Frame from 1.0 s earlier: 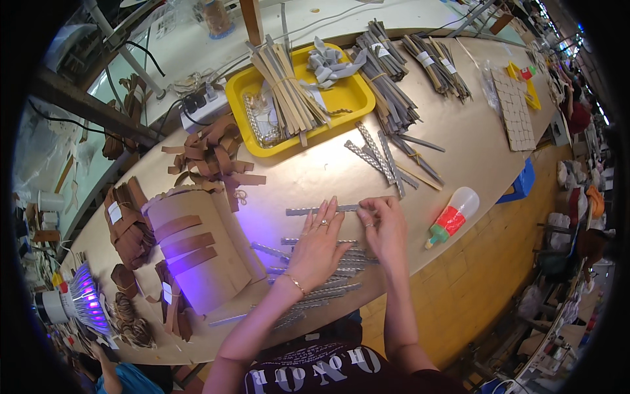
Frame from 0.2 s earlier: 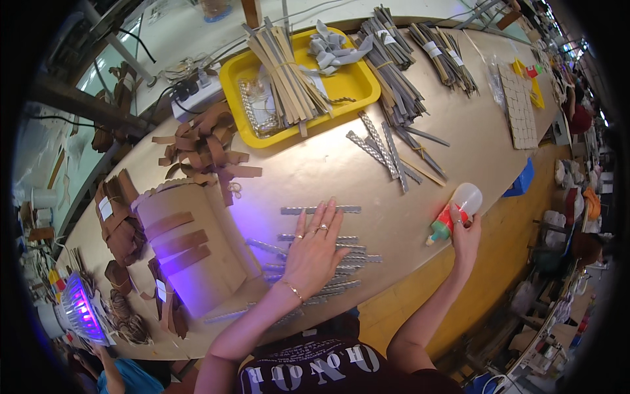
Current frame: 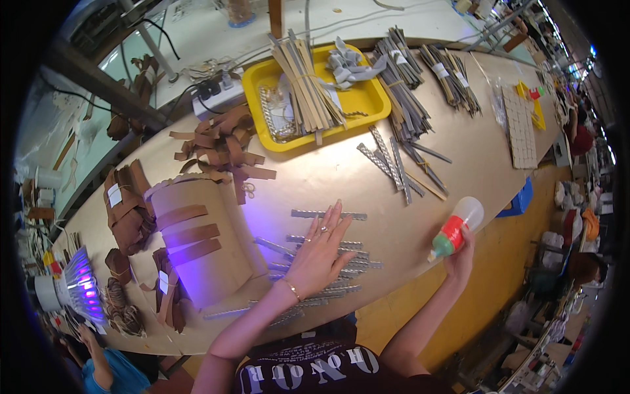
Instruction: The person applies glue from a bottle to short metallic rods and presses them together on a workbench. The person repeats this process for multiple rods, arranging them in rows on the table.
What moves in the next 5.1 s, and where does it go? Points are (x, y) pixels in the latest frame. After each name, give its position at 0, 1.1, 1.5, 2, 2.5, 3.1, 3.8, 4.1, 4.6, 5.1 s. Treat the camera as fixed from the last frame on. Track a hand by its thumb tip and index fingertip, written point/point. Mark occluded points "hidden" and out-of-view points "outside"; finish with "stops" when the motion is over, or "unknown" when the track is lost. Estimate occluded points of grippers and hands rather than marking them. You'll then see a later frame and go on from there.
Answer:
glue bottle with red label and green cap: (457, 228) (414, 213) (408, 210) (369, 206) (330, 201) (391, 216) (441, 223) (440, 224) (438, 221) (419, 195)
short patterned metallic strip: (385, 164) (385, 164) (385, 164) (385, 164) (385, 164) (385, 164) (385, 164) (383, 163) (337, 190) (305, 194)
short patterned metallic strip: (375, 161) (375, 161) (375, 161) (375, 161) (375, 161) (375, 161) (375, 161) (375, 160) (378, 192) (359, 198)
left hand: (352, 252)/(347, 215) (311, 226)/(305, 212) (308, 222)/(304, 214) (298, 225)/(296, 211) (295, 227)/(295, 210) (297, 229)/(295, 209) (334, 214)/(334, 198) (381, 174)/(388, 167) (350, 198)/(359, 189) (323, 193)/(324, 184)
right hand: (464, 224)/(456, 211) (391, 204)/(406, 200) (386, 200)/(400, 197) (342, 201)/(357, 195) (304, 199)/(316, 192) (366, 206)/(381, 203) (456, 222)/(442, 210) (451, 225)/(436, 208) (449, 222)/(434, 207) (405, 189)/(414, 181)

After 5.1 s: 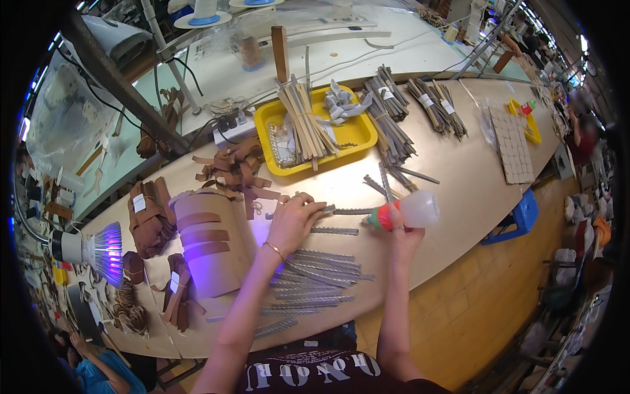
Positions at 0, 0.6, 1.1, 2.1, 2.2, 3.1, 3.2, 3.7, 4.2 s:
glue bottle with red label and green cap: (405, 212) (416, 209) (389, 203) (321, 198) (334, 201) (327, 259) (326, 256) (322, 254) (320, 252)
short patterned metallic strip: (303, 212) (319, 214) (318, 213) (300, 213) (298, 213) (321, 214) stops
short patterned metallic strip: (346, 212) (360, 188) stops
left hand: (321, 213)/(322, 205) (328, 218)/(330, 203) (290, 231)/(291, 212) (290, 232)/(290, 214) (291, 231)/(290, 214) (300, 228)/(299, 220) (300, 228)/(300, 219) (297, 230)/(299, 221) (295, 227)/(298, 219)
right hand: (392, 208)/(403, 202) (401, 200)/(410, 199) (367, 198)/(380, 195) (295, 199)/(306, 196) (306, 203)/(320, 198) (339, 278)/(337, 238) (338, 274)/(336, 235) (335, 272)/(332, 230) (333, 271)/(332, 230)

